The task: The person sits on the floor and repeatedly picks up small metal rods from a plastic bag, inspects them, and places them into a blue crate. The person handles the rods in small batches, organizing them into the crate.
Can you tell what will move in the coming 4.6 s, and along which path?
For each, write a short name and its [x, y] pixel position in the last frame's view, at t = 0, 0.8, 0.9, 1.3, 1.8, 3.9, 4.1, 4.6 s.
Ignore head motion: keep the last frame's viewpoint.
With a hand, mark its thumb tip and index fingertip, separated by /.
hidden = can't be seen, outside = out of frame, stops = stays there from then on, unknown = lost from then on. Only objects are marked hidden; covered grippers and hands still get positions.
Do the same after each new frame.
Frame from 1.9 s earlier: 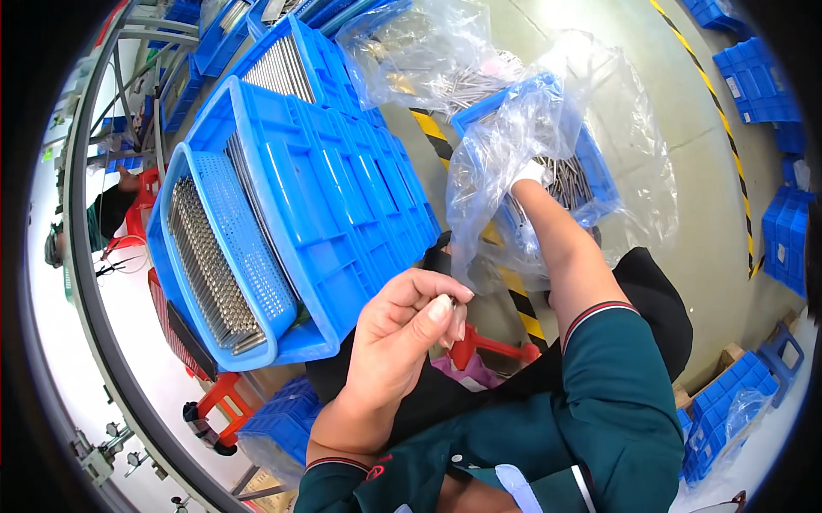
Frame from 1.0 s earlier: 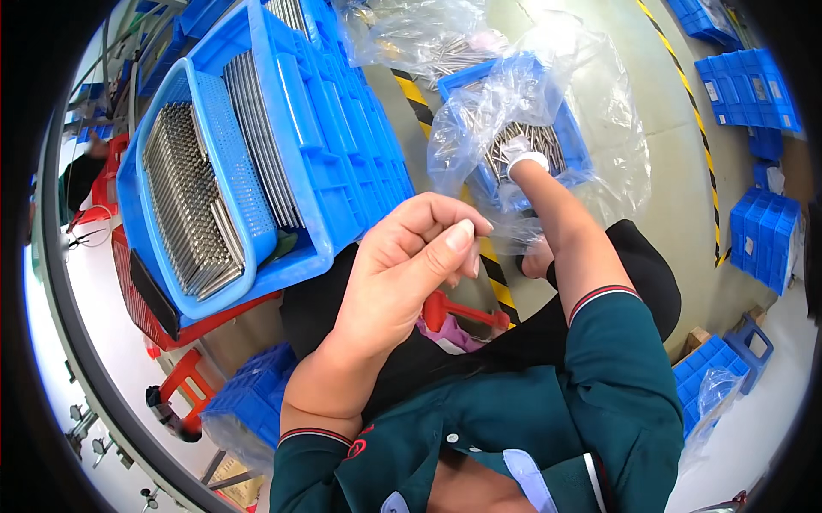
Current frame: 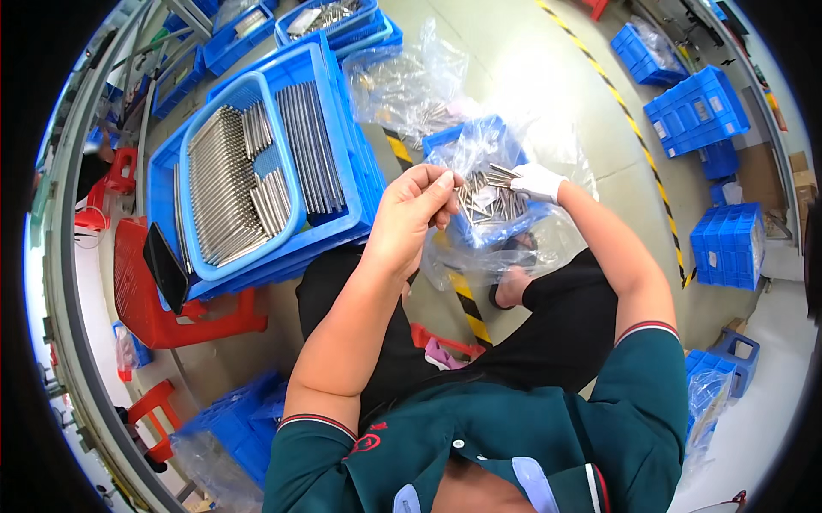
bunch of short metal rods: [502, 177] [500, 175] [500, 172] [499, 179] [497, 177] [496, 186] [494, 195] [497, 205]
small metal thread gauge: [456, 189] [459, 181] [461, 180] [470, 186] [454, 171] [447, 169] [461, 181] [466, 196]
left hand: [449, 175]/[458, 183] [445, 172]/[460, 185] [450, 173]/[462, 187] [464, 183]/[464, 190] [450, 170]/[453, 175] [444, 171]/[444, 172] [455, 174]/[459, 179] [463, 191]/[463, 191]
right hand: [507, 185]/[512, 188] [506, 190]/[510, 193] [505, 188]/[510, 191] [504, 191]/[510, 194] [503, 191]/[508, 195] [503, 198]/[502, 197] [502, 206]/[500, 218] [503, 217]/[500, 229]

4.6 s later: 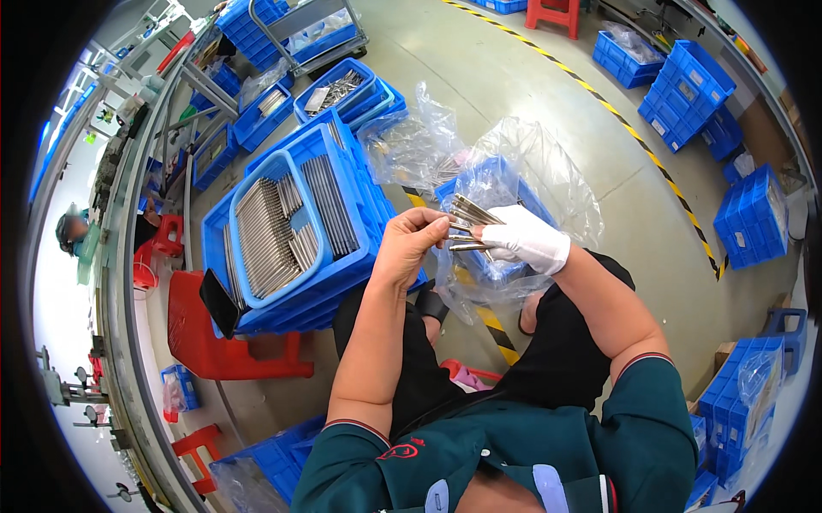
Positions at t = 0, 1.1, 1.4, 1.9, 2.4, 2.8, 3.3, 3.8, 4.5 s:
bunch of short metal rods: [473, 224] [467, 235] [469, 233] [464, 249] [462, 243] [461, 243] [462, 243] [460, 250] [461, 252]
small metal thread gauge: [450, 223] [453, 230] [429, 212] [447, 232] [443, 223] [443, 219] [436, 215] [442, 221] [438, 222]
left hand: [445, 219]/[448, 220] [449, 228]/[447, 227] [427, 213]/[427, 215] [444, 231]/[443, 231] [439, 220]/[443, 223] [439, 217]/[444, 219] [430, 214]/[432, 214] [438, 221]/[439, 220] [434, 217]/[440, 221]
right hand: [478, 233]/[481, 245] [468, 241]/[477, 249] [468, 238]/[475, 255] [465, 250]/[479, 267] [463, 239]/[473, 262] [464, 242]/[471, 259] [463, 244]/[468, 258] [460, 254]/[477, 268] [460, 256]/[477, 268]

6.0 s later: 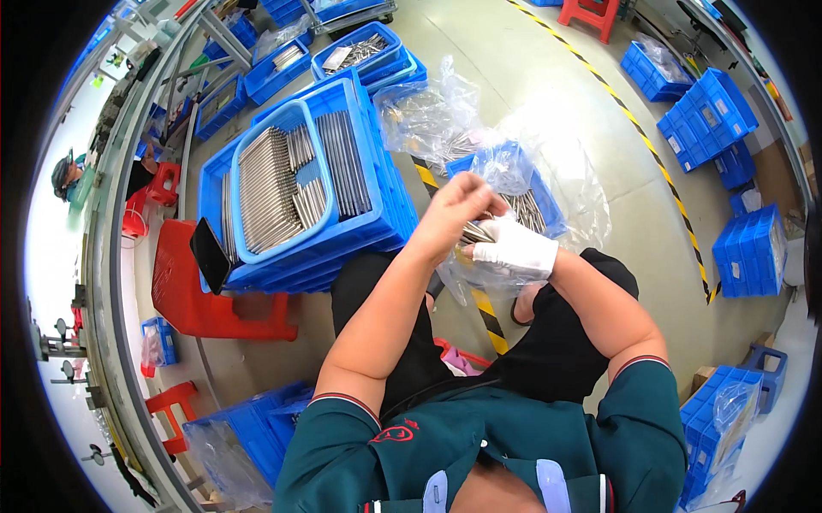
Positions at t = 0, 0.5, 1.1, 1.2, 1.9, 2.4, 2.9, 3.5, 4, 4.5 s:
bunch of short metal rods: [477, 232] [508, 188] [490, 186] [493, 186] [470, 229] [471, 195] [473, 183] [485, 180] stops
small metal thread gauge: hidden hidden hidden hidden hidden hidden [445, 169] [443, 185] [457, 192] [460, 193]
left hand: [485, 187]/[490, 195] [459, 176]/[478, 180] [478, 183]/[493, 183] [470, 177]/[483, 184] [474, 178]/[461, 182] [436, 157]/[434, 163] [436, 163]/[447, 173] [433, 168]/[443, 178] [451, 184]/[455, 189] [452, 184]/[460, 186]
right hand: [466, 256]/[461, 247] [490, 172]/[489, 184] [491, 147]/[484, 168] [493, 148]/[486, 171] [470, 211]/[461, 225] [477, 198]/[473, 213] [478, 192]/[475, 205] [484, 187]/[488, 198] [489, 187]/[494, 190] [488, 182]/[494, 184]

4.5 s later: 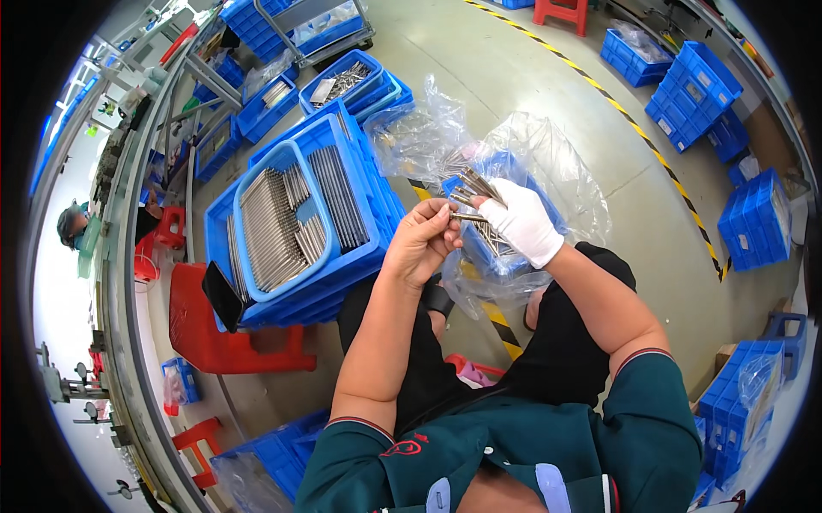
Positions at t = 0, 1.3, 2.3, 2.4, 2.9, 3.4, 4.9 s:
bunch of short metal rods: [479, 196] [473, 214] [477, 209] [476, 209] [476, 206] [473, 213] [472, 220]
right hand: [479, 200]/[485, 201] [475, 219]/[482, 216] [476, 212]/[484, 214] [477, 212]/[486, 214] [478, 209]/[484, 212] [477, 216]/[484, 216] [477, 225]/[479, 219]

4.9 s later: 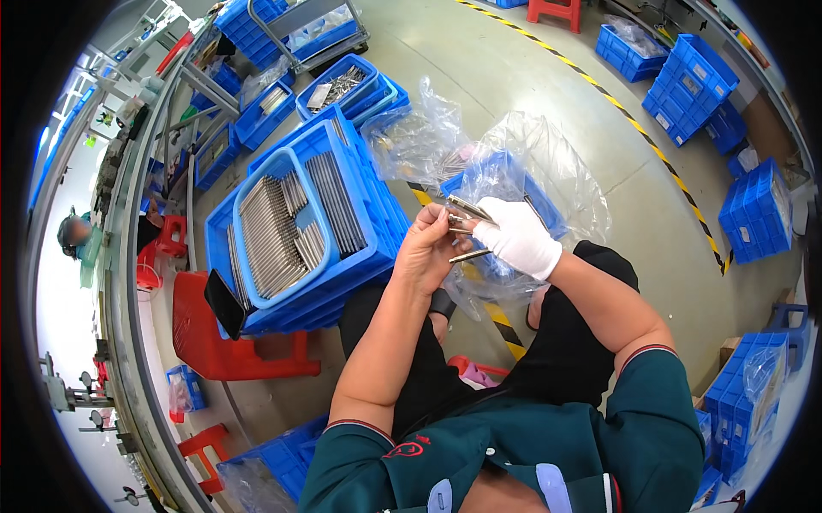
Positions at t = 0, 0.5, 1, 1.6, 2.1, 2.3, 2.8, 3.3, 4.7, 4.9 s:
bunch of short metal rods: [470, 222] [468, 219] [470, 229] [472, 231] [468, 240] [466, 240] [467, 250] [474, 247] [292, 209] [262, 203]
small metal thread gauge: [450, 217] [451, 217] [443, 214] [434, 206] [449, 220] [452, 222] [447, 220] [455, 218] hidden hidden
left hand: [444, 212]/[447, 214] [441, 209]/[443, 208] [439, 210]/[445, 212] [424, 202]/[431, 206] [445, 217]/[444, 219] [446, 218]/[444, 220] [441, 216]/[444, 218] [449, 214]/[448, 218] [466, 199]/[477, 215] [458, 198]/[473, 209]
right hand: [475, 226]/[477, 220] [472, 224]/[476, 222] [469, 230]/[472, 242] [469, 231]/[477, 249] [464, 236]/[475, 249] [464, 238]/[473, 250] [461, 245]/[475, 258] [472, 242]/[483, 255] [302, 215]/[304, 206] [274, 199]/[274, 195]

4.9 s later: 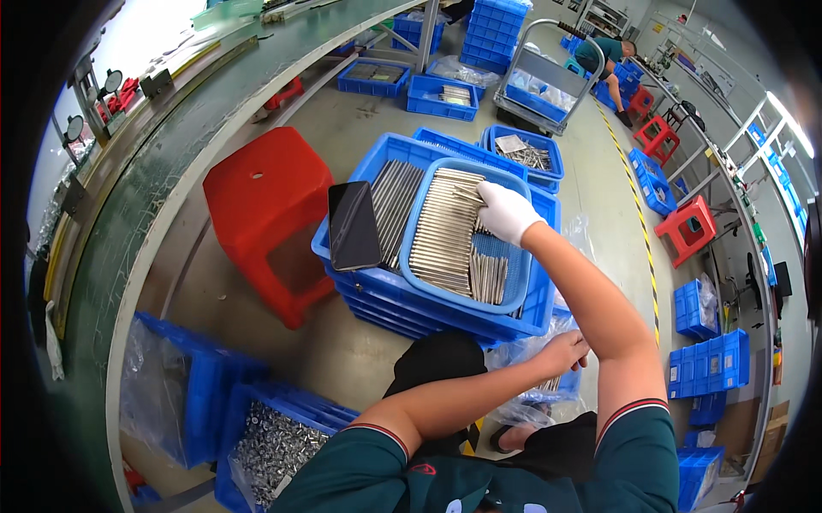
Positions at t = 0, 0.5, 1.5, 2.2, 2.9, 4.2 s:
bunch of short metal rods: [470, 194] [450, 192] [453, 183] [460, 184] [457, 186] [454, 188]
left hand: [591, 342]/[588, 353] [589, 344]/[589, 349] [595, 345]/[598, 326] [593, 345]/[594, 341] [593, 341]/[596, 329] [590, 347]/[593, 337]
right hand: [487, 206]/[483, 201] [466, 195]/[458, 182] [467, 187]/[467, 185] [478, 186]/[476, 177] [479, 186]/[476, 183] [466, 199]/[468, 182]

